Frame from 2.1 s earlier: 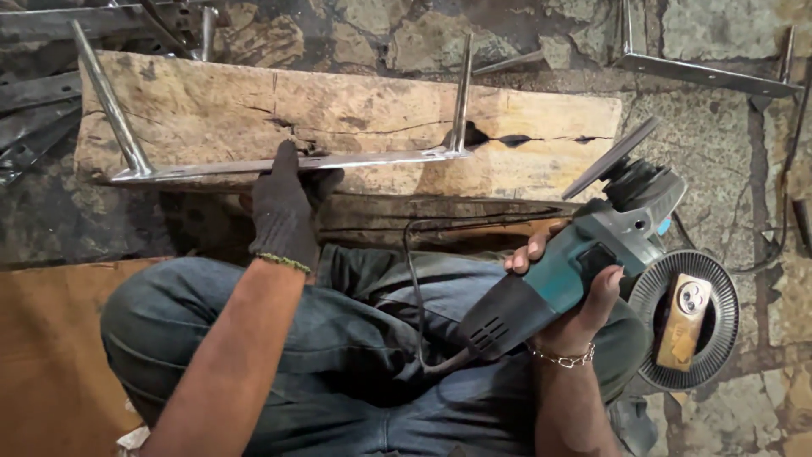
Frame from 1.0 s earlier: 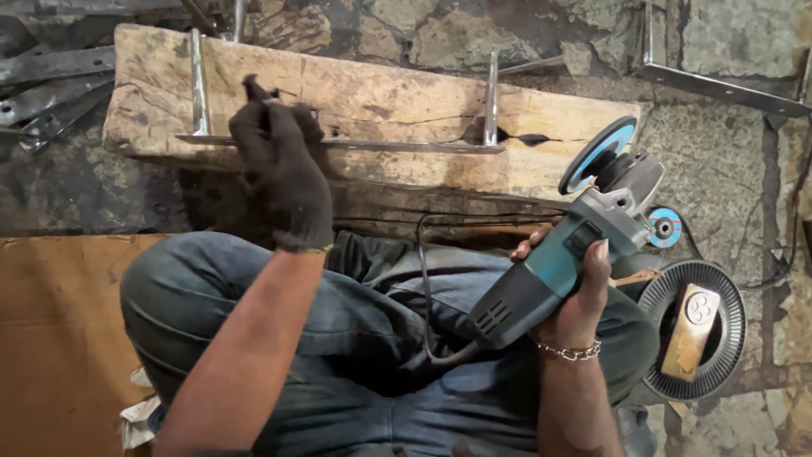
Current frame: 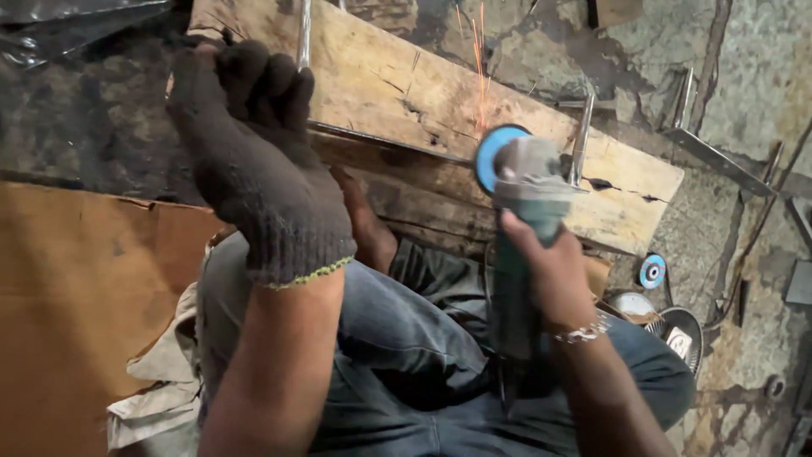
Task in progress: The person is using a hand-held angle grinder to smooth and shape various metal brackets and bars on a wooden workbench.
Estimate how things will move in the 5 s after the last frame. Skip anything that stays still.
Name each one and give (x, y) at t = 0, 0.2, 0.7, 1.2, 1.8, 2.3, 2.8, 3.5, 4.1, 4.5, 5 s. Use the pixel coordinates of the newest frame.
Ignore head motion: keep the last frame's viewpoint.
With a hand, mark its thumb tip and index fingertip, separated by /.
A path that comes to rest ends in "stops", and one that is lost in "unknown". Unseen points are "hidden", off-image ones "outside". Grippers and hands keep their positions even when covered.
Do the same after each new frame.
teal angle grinder: (525, 241) (512, 243) (584, 265) (465, 203) (401, 190) (410, 189) (542, 237) (598, 274) (596, 280) (589, 313) (559, 307)
steel bracket with two prongs: (425, 152) (425, 152) (425, 152) (425, 152) (425, 152) (425, 152) (425, 152) (422, 153) (420, 127) (399, 127) (387, 139)
left hand: (189, 65)/(215, 60) (195, 69)/(215, 64) (274, 87)/(302, 85) (564, 309)/(585, 275) (571, 385)/(617, 358) (551, 379)/(592, 338) (506, 290)/(501, 270) (456, 168)/(460, 140) (495, 120)/(450, 115) (491, 124)/(435, 128) (481, 137)/(429, 147)
right hand: (515, 219)/(514, 213) (494, 226)/(505, 220) (579, 240)/(571, 259) (453, 215)/(470, 201) (374, 203)/(395, 197) (388, 204)/(407, 199) (525, 225)/(524, 234) (627, 254)/(593, 252) (626, 264)/(588, 263) (626, 303)/(578, 294) (586, 299)/(539, 302)

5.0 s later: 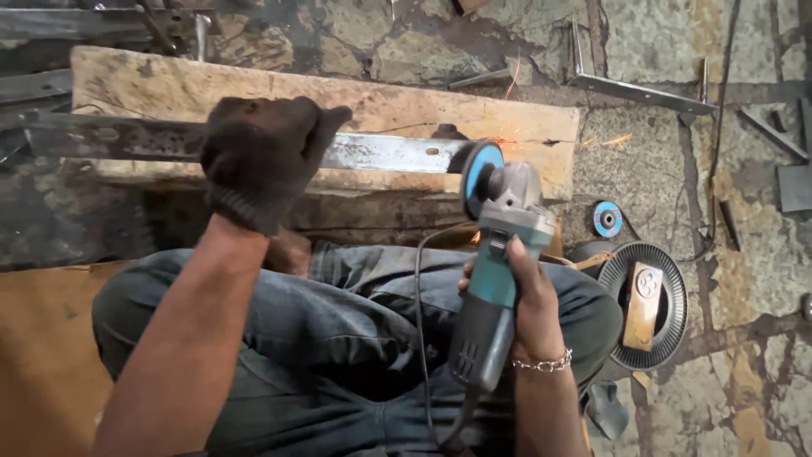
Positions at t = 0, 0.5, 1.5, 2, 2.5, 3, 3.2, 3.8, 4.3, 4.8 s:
teal angle grinder: (496, 264) (501, 263) (515, 271) (506, 287) (538, 285) (532, 286) (523, 286) (486, 284) (482, 274) (479, 262)
steel bracket with two prongs: (260, 145) (256, 149) (258, 149) (259, 108) (258, 114) (268, 125) (258, 128) (287, 141) (291, 151) (286, 157)
left hand: (348, 120)/(308, 142) (349, 118)/(309, 142) (347, 122)/(308, 142) (356, 130)/(314, 79) (291, 98)/(304, 66) (298, 120)/(269, 106) (300, 153)/(262, 114) (343, 140)/(294, 141) (347, 152)/(298, 153) (344, 156)/(299, 159)
right hand: (516, 249)/(479, 264) (529, 244)/(487, 253) (556, 241)/(494, 247) (542, 267)/(481, 259) (581, 292)/(515, 256) (574, 299)/(514, 259) (564, 294)/(509, 257) (504, 274)/(472, 270) (493, 266)/(467, 270) (489, 253)/(466, 250)

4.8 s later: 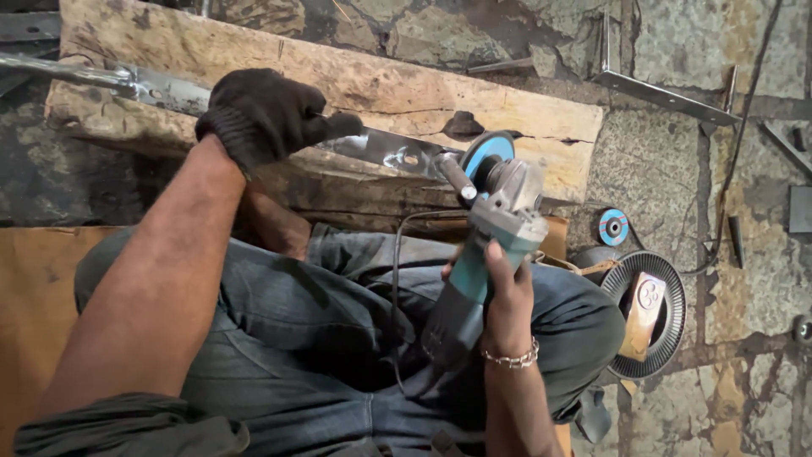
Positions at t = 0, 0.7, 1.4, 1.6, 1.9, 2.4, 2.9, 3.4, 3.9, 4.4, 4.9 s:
teal angle grinder: (483, 254) (475, 287) (482, 269) (477, 284) (480, 287) (495, 281) (515, 239) (485, 252) (473, 255) (532, 247) (527, 251)
steel bracket with two prongs: (289, 127) (292, 120) (292, 127) (291, 123) (292, 121) (282, 112) (272, 93) (289, 98) (292, 94) (237, 20) (154, 46)
left hand: (351, 130)/(303, 130) (348, 118)/(289, 126) (350, 129)/(301, 132) (350, 123)/(299, 128) (347, 113)/(293, 124) (341, 136)/(302, 108) (335, 116)/(318, 103) (351, 120)/(364, 62) (343, 113)/(366, 69) (254, 18)/(211, 5) (113, 30)/(115, 21)
right hand: (495, 246)/(471, 240) (494, 271)/(464, 267) (510, 256)/(463, 251) (506, 268)/(460, 269) (506, 273)/(458, 274) (523, 269)/(478, 259) (544, 219)/(502, 218) (509, 225)/(477, 229) (493, 230)/(467, 239) (566, 238)/(513, 222) (568, 242)/(517, 224)

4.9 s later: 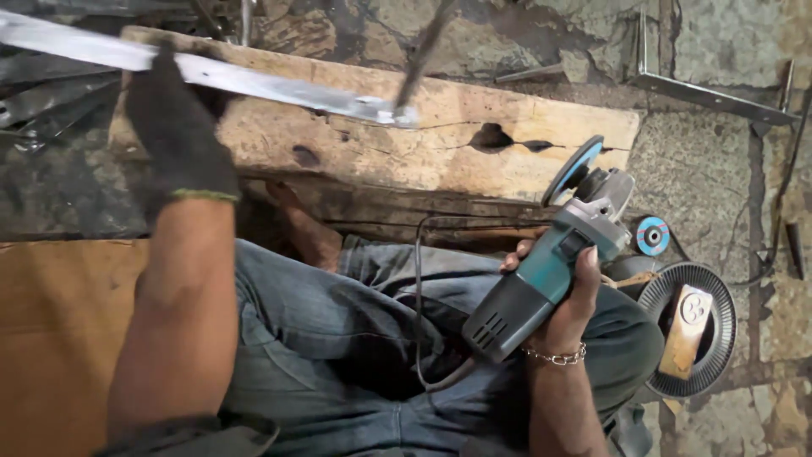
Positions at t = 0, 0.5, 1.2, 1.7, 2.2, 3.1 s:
teal angle grinder: (552, 260) (544, 263) (531, 256) (495, 250) (457, 216) (426, 183)
steel bracket with two prongs: (190, 70) (291, 118) (223, 79) (434, 33) (428, 45) hidden
left hand: (154, 57)/(156, 49) (282, 93)/(291, 107) (199, 49)/(181, 31) (461, 25)/outside (457, 66)/(441, 15) (432, 28)/(426, 3)
right hand: (596, 250)/(542, 231) (589, 253)/(537, 234) (564, 247)/(519, 236) (503, 242)/(489, 242) (439, 192)/(445, 194) (405, 212)/(439, 182)

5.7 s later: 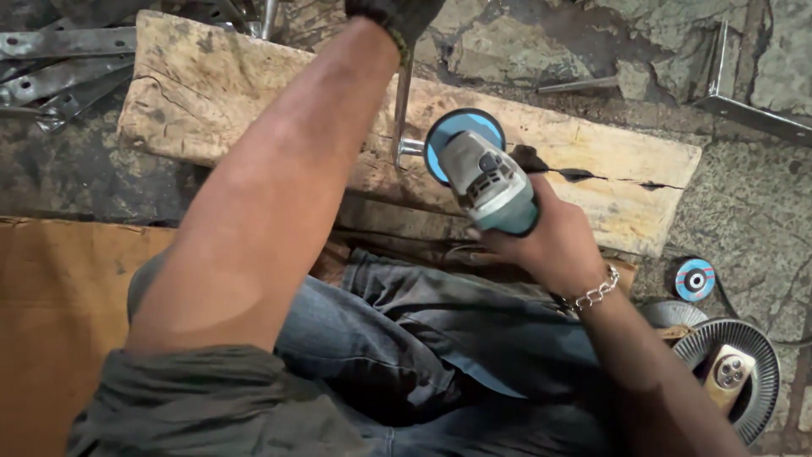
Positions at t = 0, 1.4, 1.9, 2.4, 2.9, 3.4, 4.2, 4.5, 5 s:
teal angle grinder: (487, 188) (506, 193) (754, 190) (655, 182) (653, 173) (630, 177) (673, 279) (634, 316) (538, 330)
steel bracket with two prongs: (406, 70) hidden (342, 94) (355, 61) (376, 48) (383, 56) (373, 96) (391, 120) (387, 118)
right hand: (482, 239)/(517, 188) (493, 250)/(533, 196) (684, 214)/(744, 181) (602, 199)/(648, 172) (596, 198)/(647, 167) (575, 203)/(624, 166) (611, 329)/(646, 291) (587, 390)/(636, 347) (500, 375)/(524, 335)

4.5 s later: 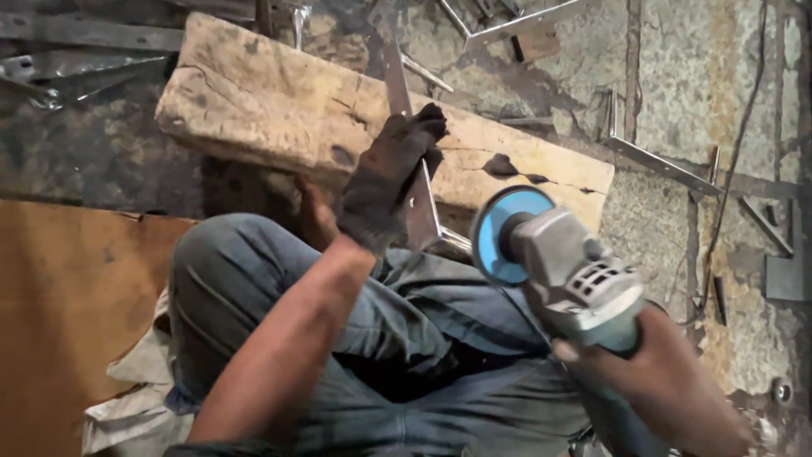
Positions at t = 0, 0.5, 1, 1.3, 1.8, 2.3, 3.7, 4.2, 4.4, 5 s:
teal angle grinder: (584, 298) (527, 310) (517, 301) (500, 303) (488, 300) (532, 313) (577, 315) (569, 307) (566, 311) (496, 364)
steel bracket with two prongs: (409, 146) (409, 143) (404, 139) (404, 137) (405, 134) (400, 133) (410, 146) (424, 152) (425, 156) (406, 150)
left hand: (428, 152)/(441, 133) (427, 159)/(440, 138) (421, 146)/(437, 127) (419, 144)/(431, 122) (400, 130)/(414, 111) (392, 123)/(407, 104) (412, 134)/(419, 106) (429, 161)/(437, 128) (431, 164)/(447, 130) (416, 153)/(422, 123)
right hand: (560, 355)/(584, 324) (504, 345)/(511, 319) (497, 347)/(506, 311) (479, 358)/(513, 267) (498, 351)/(524, 274) (513, 393)/(543, 326) (553, 382)/(575, 345) (544, 323)/(548, 295) (544, 331)/(554, 319) (508, 427)/(531, 348)

